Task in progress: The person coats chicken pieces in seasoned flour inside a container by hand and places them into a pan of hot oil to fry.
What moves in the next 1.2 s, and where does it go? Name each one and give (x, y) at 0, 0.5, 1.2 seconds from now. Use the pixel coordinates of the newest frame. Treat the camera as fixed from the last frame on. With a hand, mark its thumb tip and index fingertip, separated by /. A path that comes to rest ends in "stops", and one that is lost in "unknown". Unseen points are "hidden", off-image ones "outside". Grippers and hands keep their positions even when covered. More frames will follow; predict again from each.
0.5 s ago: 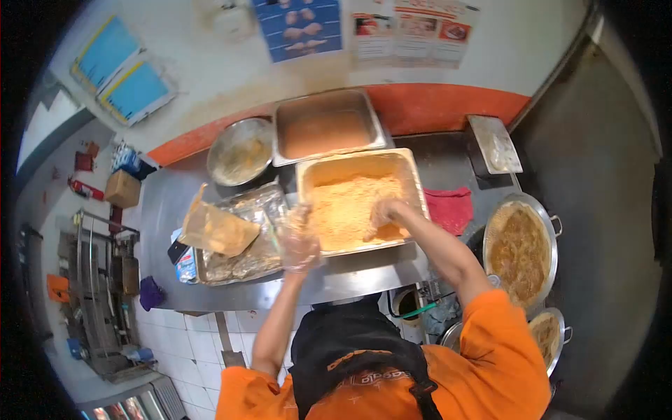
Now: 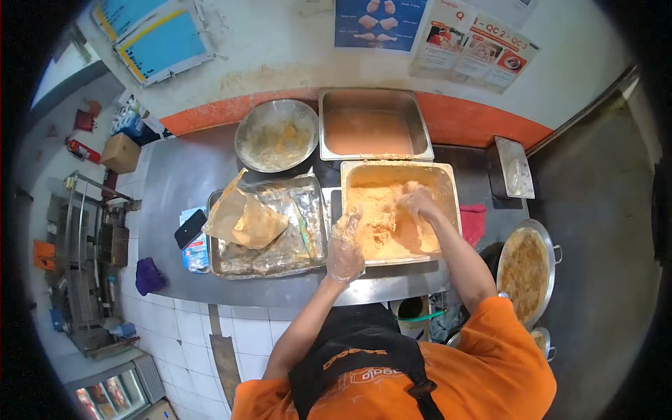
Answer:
rectangular steel pan of seasoned flour: (400, 212) (400, 205) (384, 215)
left hand: (353, 236)/(358, 213) (353, 234)/(355, 209) (339, 244)/(332, 227)
right hand: (397, 200)/(403, 201) (362, 203)/(369, 206) (386, 223)/(384, 219)

